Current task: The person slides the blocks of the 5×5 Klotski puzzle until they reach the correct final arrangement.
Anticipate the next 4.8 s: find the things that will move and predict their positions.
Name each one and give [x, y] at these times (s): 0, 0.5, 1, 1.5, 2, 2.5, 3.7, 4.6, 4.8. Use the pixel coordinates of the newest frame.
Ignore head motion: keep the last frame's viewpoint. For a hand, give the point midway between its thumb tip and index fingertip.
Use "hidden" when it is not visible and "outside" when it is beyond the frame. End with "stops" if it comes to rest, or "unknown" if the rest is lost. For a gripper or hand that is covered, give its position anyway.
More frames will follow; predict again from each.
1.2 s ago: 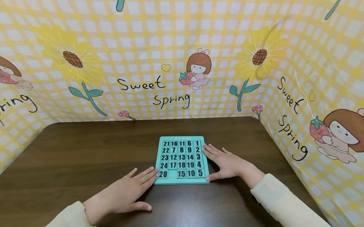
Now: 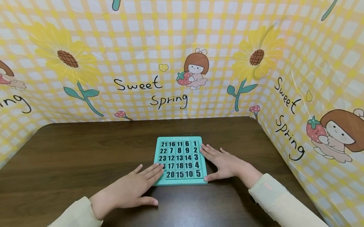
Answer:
teal tile number 24: [162, 166] [161, 170] [161, 174] stops
teal tile number 23: [163, 158] [163, 158] [163, 158] [163, 158] [163, 158] hidden [162, 166] stops

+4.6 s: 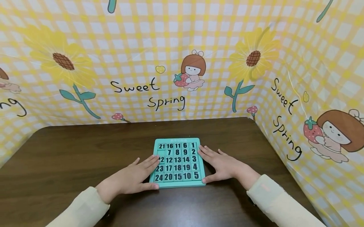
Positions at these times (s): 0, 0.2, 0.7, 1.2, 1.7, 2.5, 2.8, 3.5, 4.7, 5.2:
teal tile number 21: [162, 146] [162, 146] [162, 146] hidden hidden [161, 152] [161, 153] [161, 154] hidden hidden
teal tile number 16: [170, 146] [170, 146] [170, 146] [170, 146] [170, 146] [170, 146] [170, 146] hidden [162, 146] [162, 146]

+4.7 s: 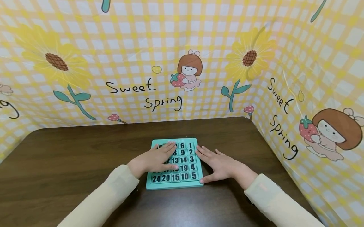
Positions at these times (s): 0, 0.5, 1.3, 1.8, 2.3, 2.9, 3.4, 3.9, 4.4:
teal tile number 6: [182, 146] [182, 146] [182, 146] [178, 146] [175, 146] hidden hidden hidden hidden

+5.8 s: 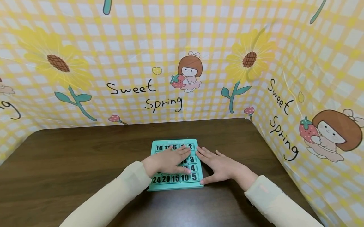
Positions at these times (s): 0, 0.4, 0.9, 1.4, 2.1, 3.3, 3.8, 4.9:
teal tile number 4: [193, 168] [193, 168] [193, 168] [193, 168] [193, 168] [192, 163] stops

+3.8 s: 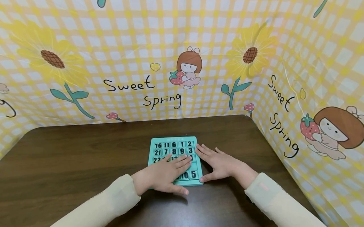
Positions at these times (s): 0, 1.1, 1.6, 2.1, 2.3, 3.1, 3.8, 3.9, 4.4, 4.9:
teal tile number 5: [193, 174] [192, 170] [192, 166] stops
teal tile number 10: [184, 175] [184, 175] [184, 175] [184, 175] [185, 176] [193, 175] stops
left hand: [185, 175] [184, 184] [183, 179] [176, 189] [177, 189] [186, 190] [164, 192] stops

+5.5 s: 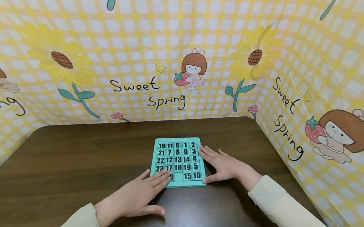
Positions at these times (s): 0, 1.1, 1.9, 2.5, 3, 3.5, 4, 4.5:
teal tile number 20: [169, 177] hidden [178, 177] stops
teal tile number 24: hidden hidden [160, 178] [169, 177] stops
teal tile number 23: [160, 168] [160, 168] [160, 168] [160, 168] [159, 168] [159, 172] [159, 177] [159, 177]

